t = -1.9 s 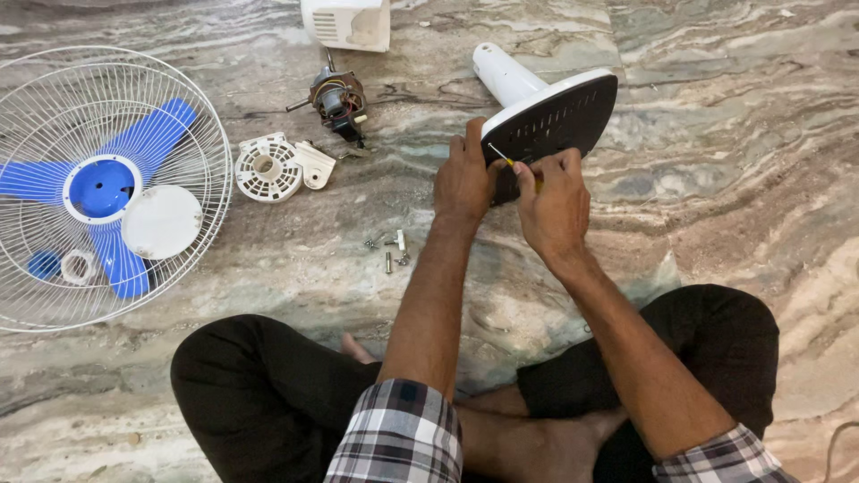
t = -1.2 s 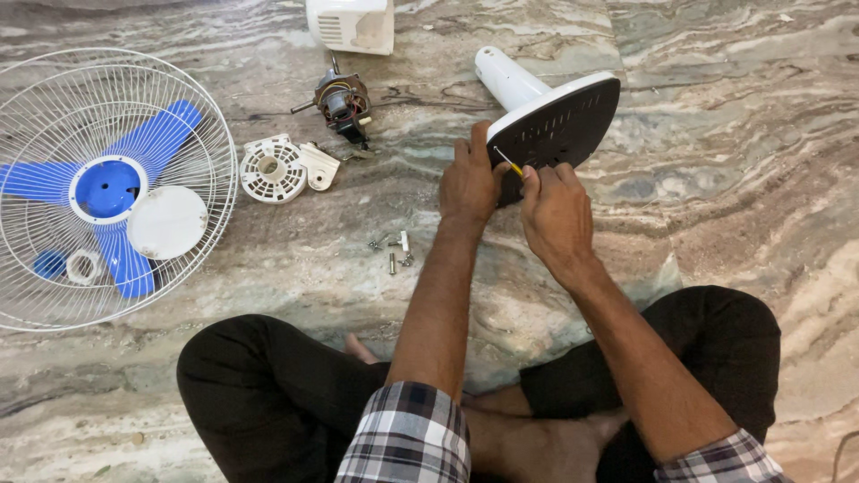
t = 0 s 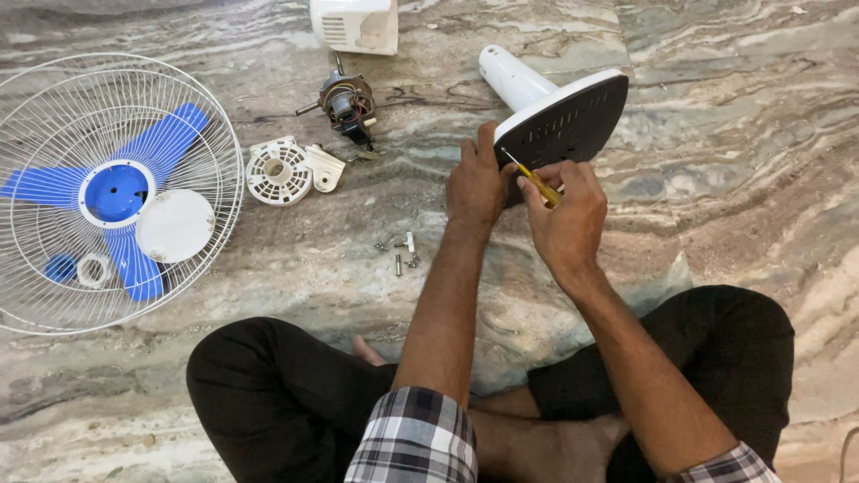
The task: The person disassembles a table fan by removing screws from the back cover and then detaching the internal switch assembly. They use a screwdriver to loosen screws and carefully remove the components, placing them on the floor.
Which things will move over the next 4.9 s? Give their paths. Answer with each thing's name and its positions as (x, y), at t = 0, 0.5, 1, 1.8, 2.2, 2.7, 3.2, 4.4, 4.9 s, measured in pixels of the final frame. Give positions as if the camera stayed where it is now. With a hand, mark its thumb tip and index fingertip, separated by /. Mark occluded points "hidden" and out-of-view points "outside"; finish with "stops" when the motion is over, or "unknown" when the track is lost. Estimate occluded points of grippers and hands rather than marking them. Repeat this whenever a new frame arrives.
yellow-handled screwdriver: (529, 174) (528, 174) (529, 176) (530, 174) (530, 175) (531, 179) (527, 191) (529, 144) (525, 149)
right hand: (526, 182)/(541, 178) (529, 175)/(537, 181) (535, 169)/(535, 193) (536, 176)/(545, 187) (527, 171)/(543, 179) (529, 187)/(545, 178) (516, 188)/(533, 190) (503, 160)/(513, 164) (507, 154)/(512, 167)

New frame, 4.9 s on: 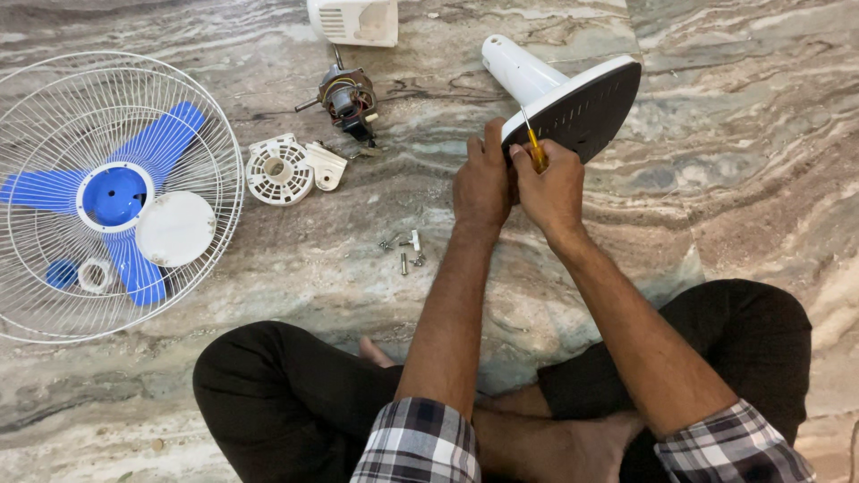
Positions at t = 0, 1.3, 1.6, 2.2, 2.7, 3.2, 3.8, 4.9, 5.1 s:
white fan stand with black base plate: (564, 111) (564, 120) (564, 120) (564, 120) (564, 120) (564, 120) (564, 125) (534, 127) (535, 122)
yellow-handled screwdriver: (534, 141) (446, 221) (427, 209) (419, 219) (445, 229) (536, 223) (559, 214) (526, 226) (519, 226)
left hand: (517, 160)/(499, 124) (366, 185)/(354, 181) (371, 181)/(360, 179) (384, 185)/(370, 181) (384, 195)/(369, 188) (499, 214)/(464, 177) (534, 148)/(508, 123) (490, 182)/(480, 175) (488, 183)/(483, 177)
right hand: (515, 146)/(520, 160) (425, 235)/(433, 239) (404, 225)/(413, 225) (402, 228)/(405, 232) (430, 235)/(430, 242) (536, 234)/(531, 238) (554, 222)/(543, 216) (531, 236)/(516, 235) (528, 235)/(513, 243)

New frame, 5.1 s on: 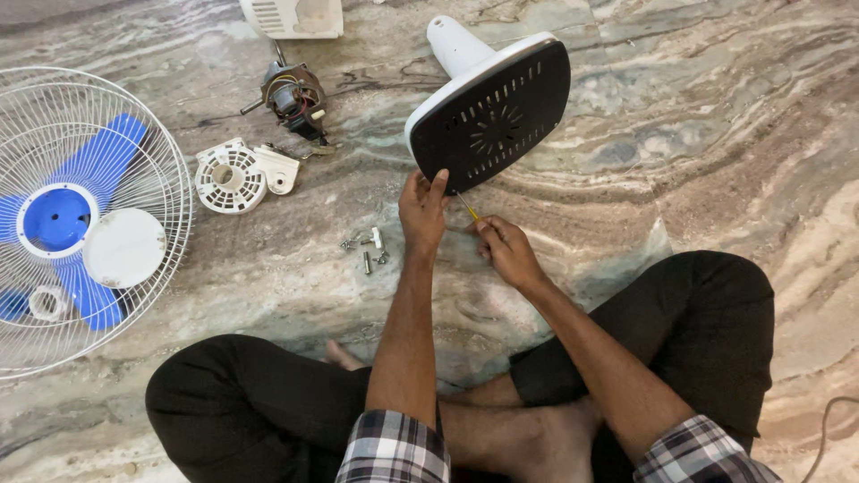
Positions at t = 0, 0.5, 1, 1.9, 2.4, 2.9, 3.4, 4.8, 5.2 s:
white fan stand with black base plate: (486, 109) (466, 103) (475, 105) (492, 110) (513, 104) (520, 85) (483, 82) (498, 85) (496, 83)
yellow-handled screwdriver: (475, 216) (466, 215) (470, 216) (470, 214) (487, 199) (492, 181) (484, 196) (496, 210) (502, 203)
left hand: (440, 175)/(436, 169) (424, 169)/(434, 170) (430, 169)/(435, 168) (444, 176)/(438, 169) (465, 163)/(451, 160) (467, 136)/(454, 147) (442, 169)/(444, 171) (460, 179)/(458, 177) (458, 179)/(457, 177)
right hand: (484, 225)/(471, 233) (470, 226)/(463, 225) (470, 225)/(467, 226) (474, 221)/(460, 225) (496, 198)/(483, 217) (485, 189)/(491, 174) (477, 197)/(497, 197) (478, 218)/(517, 213) (485, 210)/(515, 211)

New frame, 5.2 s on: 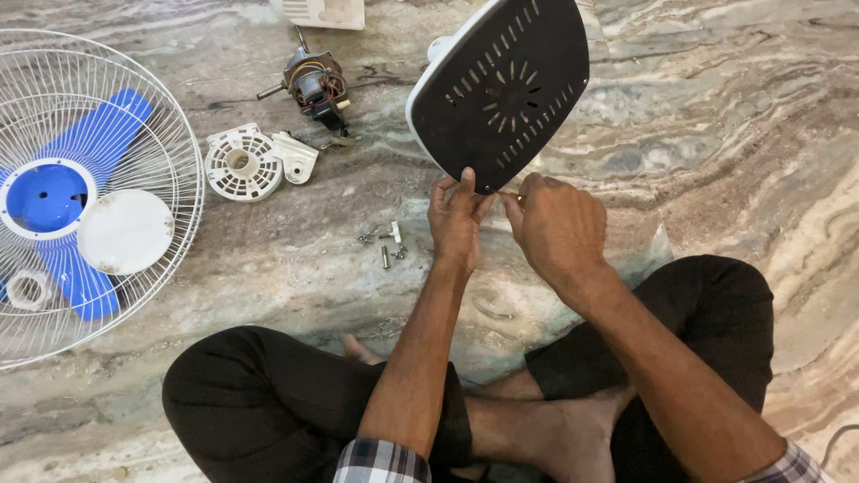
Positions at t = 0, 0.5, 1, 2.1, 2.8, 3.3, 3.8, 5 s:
white fan stand with black base plate: (499, 89) (496, 89) (492, 85) (491, 85) (481, 84) (486, 86) (495, 88) (496, 87)
yellow-handled screwdriver: (518, 197) (513, 203) (505, 199) (516, 195) (501, 192) (510, 197) stops
right hand: (502, 203)/(530, 205) (498, 209)/(534, 211) (498, 210)/(514, 195) (502, 196)/(529, 213) (504, 190)/(523, 203) (500, 194)/(523, 205) (497, 201)/(518, 193) (501, 211)/(514, 185)

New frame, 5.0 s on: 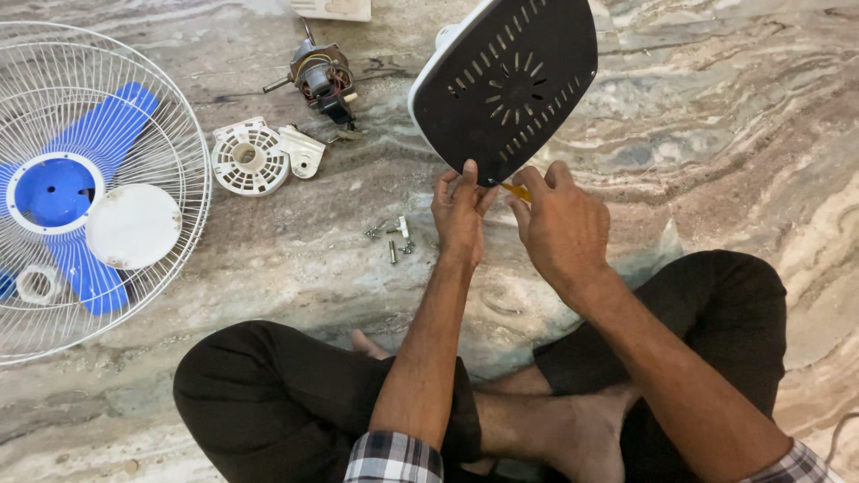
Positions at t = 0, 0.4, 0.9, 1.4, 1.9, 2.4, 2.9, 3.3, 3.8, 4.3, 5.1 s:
right hand: (508, 206)/(522, 180) (505, 197)/(531, 207) (511, 200)/(533, 195) (512, 202)/(535, 188) (513, 206)/(535, 191) (510, 197)/(533, 200) (508, 217)/(524, 183) (509, 199)/(538, 206) (511, 200)/(541, 199) (511, 208)/(540, 185) (505, 207)/(522, 195)

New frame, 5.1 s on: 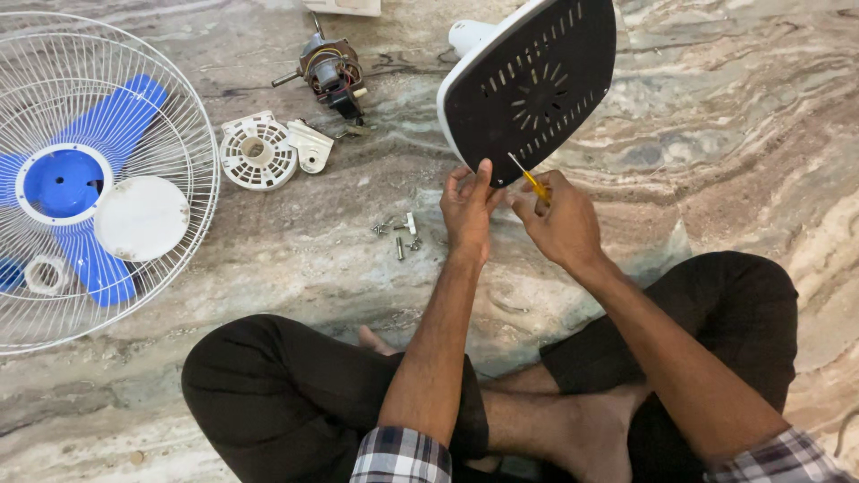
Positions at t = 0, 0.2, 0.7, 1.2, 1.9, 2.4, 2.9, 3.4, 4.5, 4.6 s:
white fan stand with black base plate: (526, 85) (526, 86) (531, 88) (534, 92) (518, 113) (528, 107) stops
yellow-handled screwdriver: (532, 181) (522, 178) (518, 174) (533, 193) (520, 206) (453, 209) (421, 204) (411, 208) (531, 214) (532, 212)
left hand: (485, 163)/(475, 164) (488, 165)/(476, 166) (491, 168)/(479, 166) (485, 163)/(471, 161) (468, 180)/(433, 156) (339, 165)/(347, 173) (353, 154)/(361, 164) (353, 152)/(361, 164) (446, 192)/(427, 175) (469, 190)/(441, 166)
right hand: (516, 201)/(533, 190) (499, 194)/(516, 184) (504, 188)/(516, 182) (514, 203)/(523, 202) (505, 215)/(502, 217) (436, 223)/(444, 225) (407, 222)/(417, 218) (399, 226)/(407, 220) (527, 218)/(537, 224) (529, 217)/(537, 224)

